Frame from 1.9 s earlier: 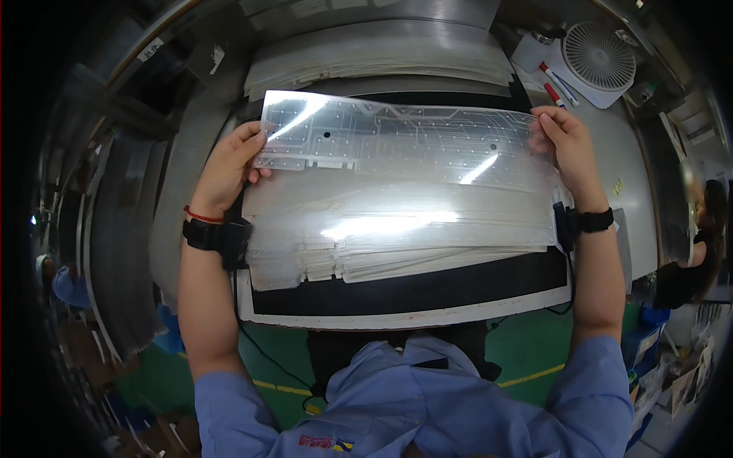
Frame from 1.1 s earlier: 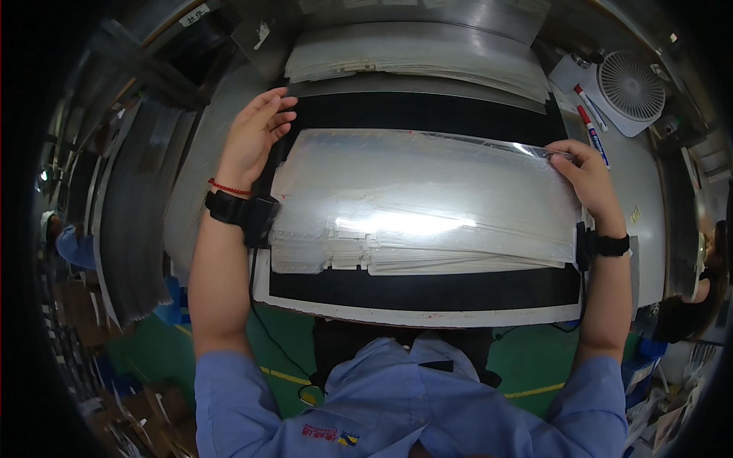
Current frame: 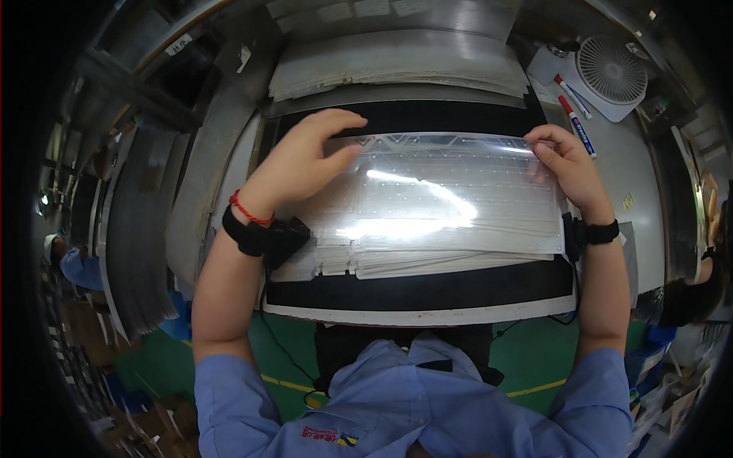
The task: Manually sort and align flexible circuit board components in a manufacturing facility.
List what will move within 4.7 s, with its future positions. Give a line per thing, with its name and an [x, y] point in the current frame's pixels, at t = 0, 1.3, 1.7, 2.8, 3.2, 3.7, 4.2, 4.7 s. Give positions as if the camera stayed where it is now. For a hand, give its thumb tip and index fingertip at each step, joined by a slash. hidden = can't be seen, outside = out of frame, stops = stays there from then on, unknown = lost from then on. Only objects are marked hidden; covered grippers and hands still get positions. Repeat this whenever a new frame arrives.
transparent flexible circuit sheet: [421, 190] [424, 192] [425, 191] [425, 190] [426, 189] [416, 170] [422, 184] [420, 183]
left hand: [353, 145]/[360, 119] [368, 151]/[366, 153] [370, 142]/[364, 153] [369, 149]/[367, 151] [373, 141]/[368, 151] [267, 98]/[278, 102] [371, 146]/[376, 129] [357, 128]/[354, 139]

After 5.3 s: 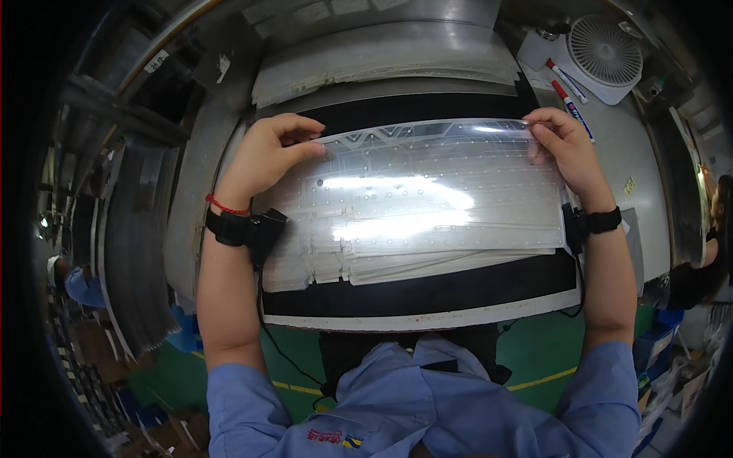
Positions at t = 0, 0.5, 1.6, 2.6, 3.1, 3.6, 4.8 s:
transparent flexible circuit sheet: [412, 177] [414, 177] [383, 70] [382, 56] stops
transparent flexible circuit sheet: hidden hidden [412, 189] [415, 179] [416, 181] [417, 180] [414, 175]
left hand: [318, 148]/[319, 130] [325, 148]/[327, 138] [244, 105]/[258, 100] [319, 144]/[320, 143] [318, 151]/[318, 156] [317, 153]/[318, 158] [309, 144]/[309, 141]
right hand: [534, 127]/[523, 121] [533, 127]/[522, 121] [551, 107]/[542, 98] [540, 123]/[532, 120] [541, 123]/[533, 119] unknown

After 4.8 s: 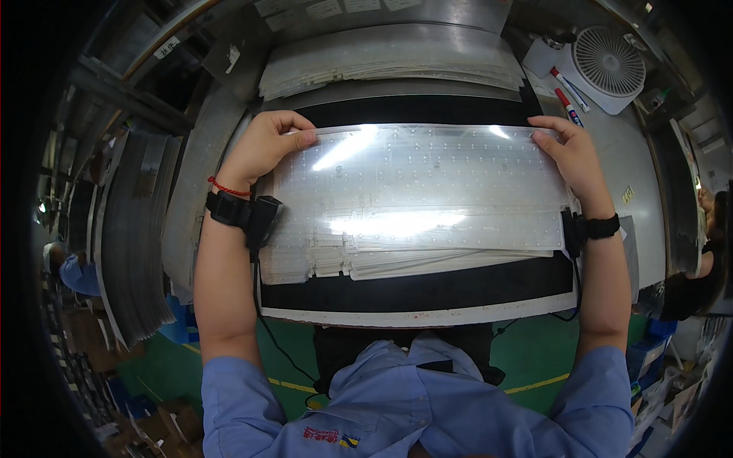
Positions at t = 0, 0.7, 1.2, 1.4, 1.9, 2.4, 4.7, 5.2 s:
transparent flexible circuit sheet: [417, 174] [417, 176] [413, 172] [417, 156] [415, 117] [394, 55] stops
transparent flexible circuit sheet: hidden hidden hidden hidden [416, 194] [417, 182] [419, 176] [419, 175]
left hand: [315, 138]/[315, 135] [346, 139]/[340, 136] [302, 105]/[307, 121] [287, 99]/[299, 107] [275, 100]/[289, 102] [260, 93]/[269, 88] [333, 143]/[337, 143] [336, 138]/[337, 143]
right hand: [536, 131]/[530, 124] [538, 131]/[532, 126] [538, 128]/[531, 125] [543, 124]/[535, 121] [549, 116]/[539, 108] [527, 140]/[521, 127] [537, 130]/[531, 124] [537, 131]/[531, 124]

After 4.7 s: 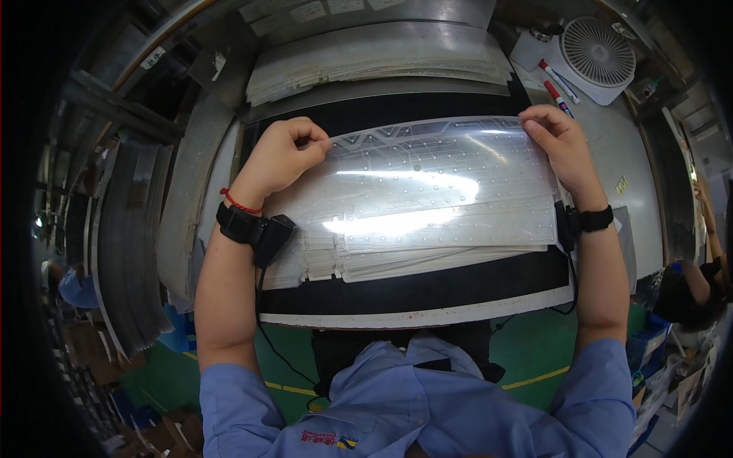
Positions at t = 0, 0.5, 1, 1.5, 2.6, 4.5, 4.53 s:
transparent flexible circuit sheet: [408, 175] [408, 174] [405, 167] [406, 133] [383, 54] stops
transparent flexible circuit sheet: hidden hidden hidden [406, 200] [408, 181] [412, 188] [412, 188]
left hand: [320, 146]/[324, 145] [323, 141]/[325, 146] [278, 111]/[285, 118] [271, 110]/[285, 105] [296, 117]/[305, 104] [372, 167]/[373, 153] [372, 163]/[373, 151]
right hand: [526, 123]/[520, 118] [526, 124]/[520, 117] [530, 120]/[522, 115] [536, 112]/[528, 106] [521, 134]/[513, 124] [516, 140]/[507, 126] [515, 140]/[506, 125]

